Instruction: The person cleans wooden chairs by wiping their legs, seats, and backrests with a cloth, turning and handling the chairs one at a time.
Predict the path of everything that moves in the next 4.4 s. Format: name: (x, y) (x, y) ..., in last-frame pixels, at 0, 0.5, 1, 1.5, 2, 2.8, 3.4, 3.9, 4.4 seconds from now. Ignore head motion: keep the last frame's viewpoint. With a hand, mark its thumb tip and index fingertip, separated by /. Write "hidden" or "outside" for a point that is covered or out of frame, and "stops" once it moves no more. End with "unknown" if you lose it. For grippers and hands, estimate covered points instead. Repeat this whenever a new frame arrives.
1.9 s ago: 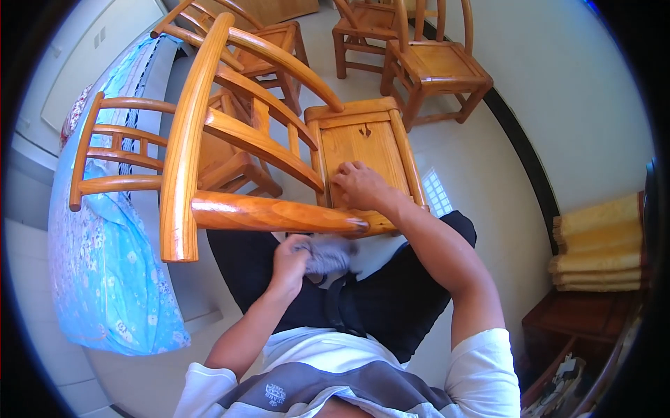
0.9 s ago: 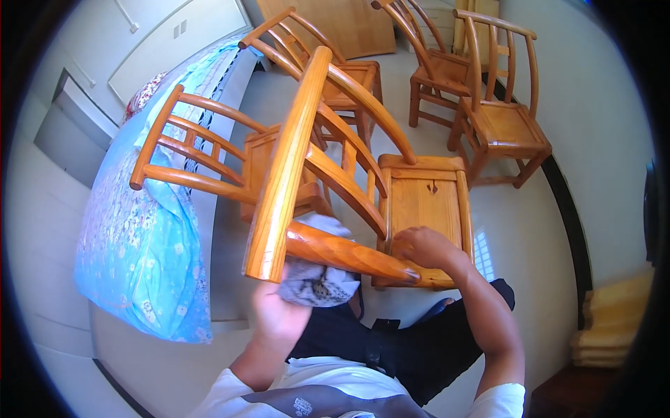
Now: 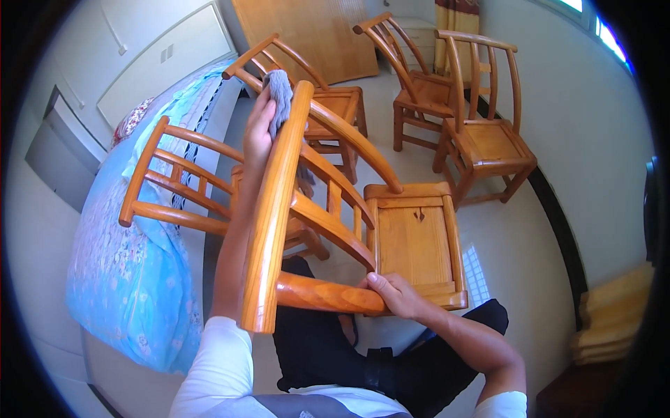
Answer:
wooden chair with carved seat: (382, 235) (389, 232) (398, 231) (395, 235) (401, 236) (467, 215) stops
gray cleaning cloth: (278, 99) (366, 163) (377, 195) (365, 193) (362, 205) (403, 256) (393, 253) (429, 248) (447, 196)
left hand: (264, 101)/(279, 83) (355, 137)/(372, 140) (357, 163)/(373, 168) (339, 185)/(355, 189) (334, 176)/(352, 177) (401, 251)/(400, 249) (381, 247)/(378, 244) (422, 233)/(423, 237) (446, 173)/(441, 173)
right hand: (370, 275)/(358, 294) (365, 285)/(356, 302) (363, 281)/(355, 297) (363, 280)/(354, 291) (362, 299)/(366, 276) (523, 218)/(521, 221) (546, 210)/(544, 212) (543, 210)/(542, 214) (539, 233)/(542, 230)

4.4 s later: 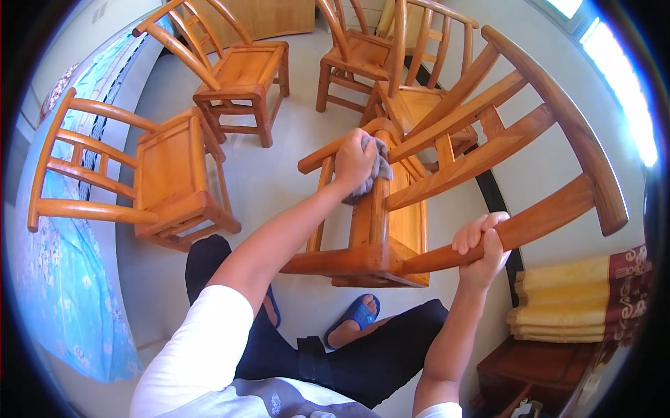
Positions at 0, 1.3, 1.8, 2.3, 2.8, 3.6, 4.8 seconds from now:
wooden chair with carved seat: (400, 204) (388, 206) (400, 222) (395, 211) (398, 203) (397, 202) (390, 204)
gray cleaning cloth: (373, 167) (322, 238) (318, 307) (326, 241) (329, 209) (346, 259) (320, 239)
left hand: (373, 142)/(367, 141) (323, 221)/(315, 229) (315, 280)/(311, 293) (345, 265)/(339, 242) (337, 227)/(323, 201) (338, 263)/(339, 249) (347, 257)/(346, 235)
right hand: (487, 229)/(490, 227) (469, 213)/(470, 205) (462, 202)/(462, 203) (476, 160)/(474, 165) (488, 144)/(489, 153) (485, 141)/(488, 150) (476, 136)/(477, 142)

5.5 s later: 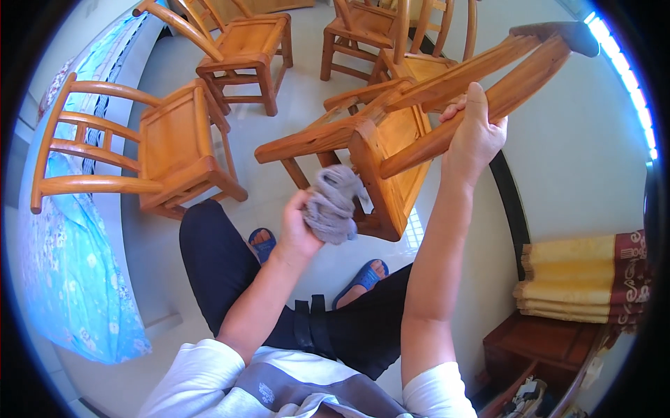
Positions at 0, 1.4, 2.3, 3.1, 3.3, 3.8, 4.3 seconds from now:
wooden chair with carved seat: (393, 152) (391, 149) (389, 159) (400, 155) (395, 173) (399, 177) (412, 186)
gray cleaning cloth: (335, 204) (312, 178) (255, 132) (260, 150) (265, 148) (270, 170) (279, 153)
left hand: (310, 191)/(332, 183) (307, 185)/(303, 165) (241, 124)/(234, 109) (250, 130)/(244, 116) (250, 128)/(242, 113) (252, 130)/(244, 115) (270, 134)/(264, 118)
right hand: (473, 84)/(479, 95) (476, 87)/(482, 97) (457, 104)/(462, 111) (487, 172)/(492, 173) (465, 208)/(474, 209) (486, 203)/(495, 201) (505, 220)/(506, 220)

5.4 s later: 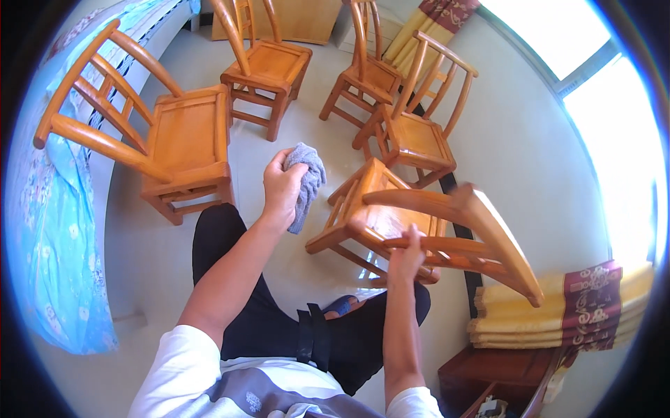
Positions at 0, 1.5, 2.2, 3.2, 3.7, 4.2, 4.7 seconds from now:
wooden chair with carved seat: (398, 214) (434, 245) (436, 245) (429, 243) (435, 247) stops
gray cleaning cloth: (306, 180) (395, 189) (354, 193) (388, 206) (402, 247) (400, 249) (416, 228)
left hand: (302, 164)/(301, 151) (396, 185)/(389, 183) (337, 192)/(334, 181) (389, 219)/(388, 219) (396, 251)/(401, 242) (395, 254)/(392, 247) (418, 231)/(424, 224)
right hand: (415, 227)/(414, 233) (471, 282)/(469, 285) (474, 280)/(471, 285) (467, 275)/(464, 278) (474, 277)/(470, 279) stops

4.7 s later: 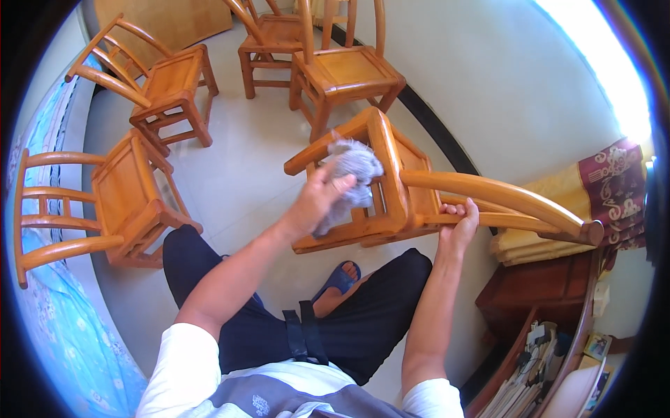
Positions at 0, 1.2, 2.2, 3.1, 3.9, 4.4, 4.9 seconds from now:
wooden chair with carved seat: (408, 180) (408, 179) (411, 179) (406, 179) (400, 175) (388, 174) (375, 170)
gray cleaning cloth: (352, 176) (311, 197) (309, 193) (339, 222) (355, 245) (259, 203) (311, 241)
left hand: (353, 179)/(362, 165) (314, 194)/(308, 181) (306, 171)/(299, 178) (339, 254)/(341, 238) (343, 233)/(360, 224) (245, 185)/(261, 176) (311, 228)/(318, 221)
right hand: (470, 200)/(466, 206) (470, 198)/(467, 203) (469, 198)/(466, 203) (465, 198)/(460, 200) (462, 197)/(458, 203) (454, 177)/(451, 186) (434, 167)/(426, 170)

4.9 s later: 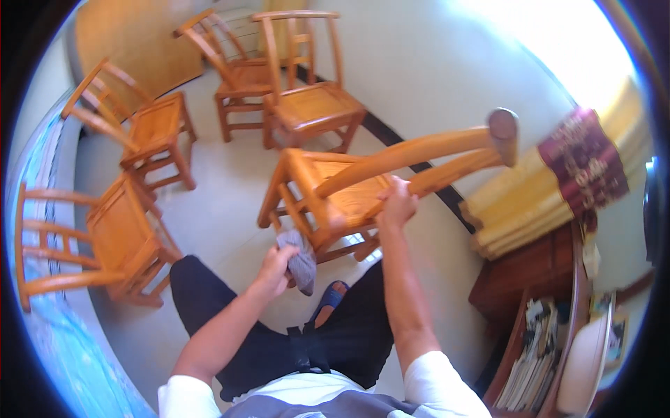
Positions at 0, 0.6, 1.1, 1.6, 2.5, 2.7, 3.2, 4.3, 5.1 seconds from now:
wooden chair with carved seat: (345, 190) (422, 212) (450, 233) (450, 238) (465, 254) stops
gray cleaning cloth: (298, 260) (326, 254) (322, 253) (301, 257) (302, 255) (295, 257) (294, 252) (311, 215) (225, 207)
left hand: (297, 248)/(302, 242) (316, 246)/(324, 234) (313, 246)/(322, 235) (291, 252)/(303, 239) (284, 249)/(296, 235) (275, 247)/(285, 235) (279, 241)/(287, 231) (158, 254)/(145, 237) (220, 193)/(223, 189)
right hand: (397, 178)/(390, 183) (435, 195)/(433, 203) (460, 225)/(455, 232) (464, 237)/(464, 244) (483, 273)/(483, 272) (482, 270)/(483, 268) (436, 293)/(448, 283) (327, 188)/(307, 190) (260, 187)/(250, 180)

